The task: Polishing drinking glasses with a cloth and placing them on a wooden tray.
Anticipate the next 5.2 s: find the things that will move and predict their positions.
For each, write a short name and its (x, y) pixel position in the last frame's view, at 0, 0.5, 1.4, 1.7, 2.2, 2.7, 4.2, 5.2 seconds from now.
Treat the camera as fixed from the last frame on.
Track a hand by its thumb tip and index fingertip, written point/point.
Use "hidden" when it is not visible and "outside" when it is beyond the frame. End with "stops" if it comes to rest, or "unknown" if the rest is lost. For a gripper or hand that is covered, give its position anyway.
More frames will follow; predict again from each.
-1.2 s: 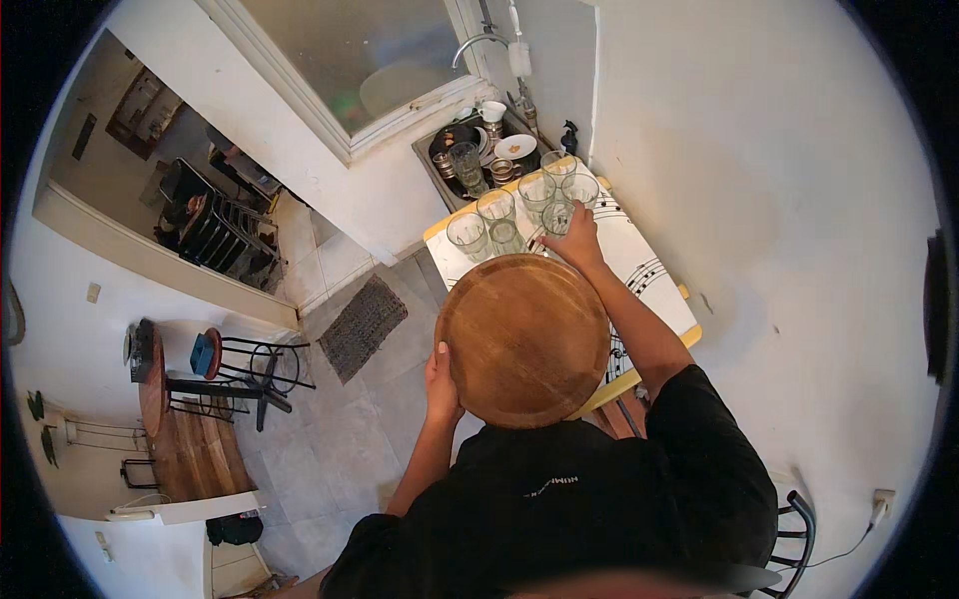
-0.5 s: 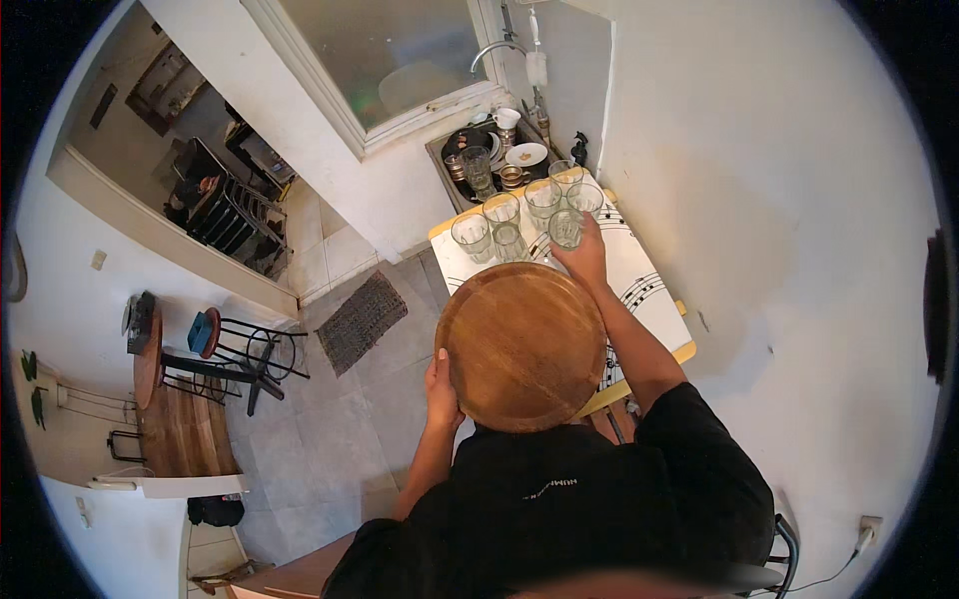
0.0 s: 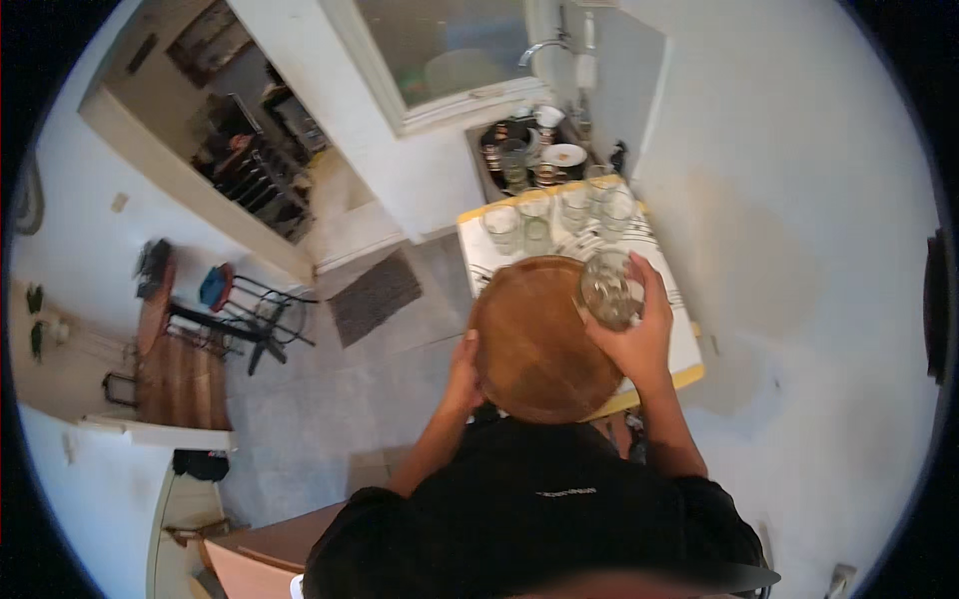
round wooden tray: (545, 338) (562, 340) (537, 340) (538, 340) (532, 343) (542, 344) (526, 361) (377, 505)
clear drinking glass: (610, 289) (541, 346) (521, 337) (521, 340) (510, 346) (519, 344) (505, 368) (364, 498)
clear drinking glass: (617, 214) (617, 214) (617, 214) (617, 214) (615, 210) (662, 248) (569, 338) (365, 450)
left hand: (473, 329)/(490, 322) (483, 327)/(499, 320) (458, 334)/(476, 327) (458, 335)/(474, 328) (452, 345)/(469, 336) (461, 340)/(481, 333) (438, 373)/(460, 361) (346, 562)/(340, 544)
right hand: (590, 311)/(632, 254) (531, 379)/(553, 308) (609, 223)/(638, 193) (607, 223)/(650, 186) (604, 217)/(633, 195) (646, 262)/(683, 217) (591, 319)/(578, 314) (370, 428)/(368, 417)

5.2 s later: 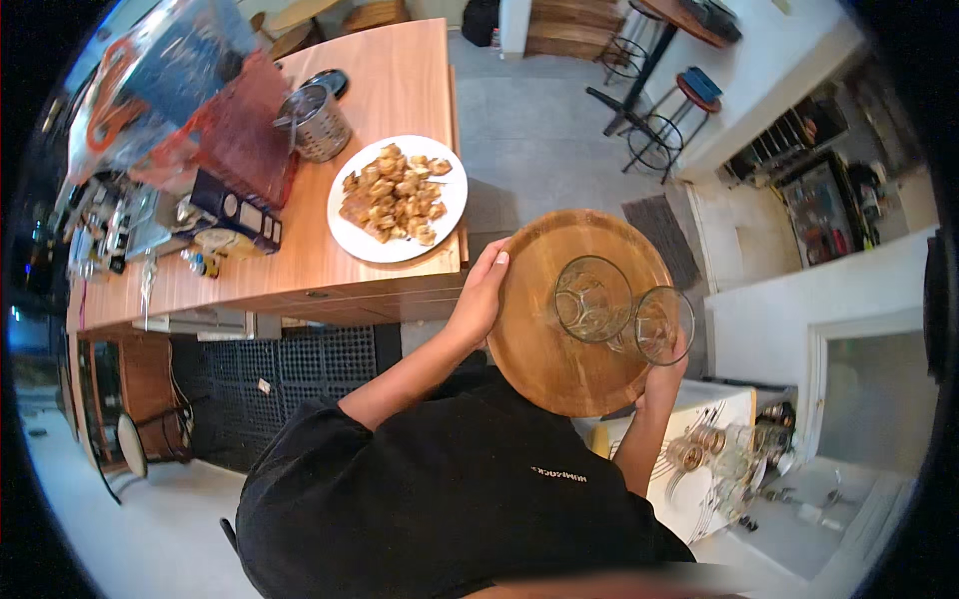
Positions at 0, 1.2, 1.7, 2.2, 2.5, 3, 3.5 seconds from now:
round wooden tray: (581, 311) (331, 354) (242, 365) (211, 379) (181, 375) (151, 351) (128, 364)
clear drinking glass: (592, 298) (303, 360) (228, 370) (201, 381) (176, 383) (146, 360) (123, 362)
clear drinking glass: (656, 325) (341, 308) (241, 322) (198, 334) (169, 336) (144, 318) (119, 329)
left hand: (506, 252)/(523, 242) (267, 400)/(264, 381) (207, 410)/(203, 396) (192, 426)/(187, 416) (166, 420)/(163, 413) (134, 389)/(134, 384) (116, 396)/(115, 392)
right hand: (666, 327)/(663, 315) (375, 284)/(363, 272) (262, 297)/(256, 297) (214, 310)/(208, 311) (184, 312)/(180, 315) (158, 299)/(157, 297) (129, 316)/(130, 315)

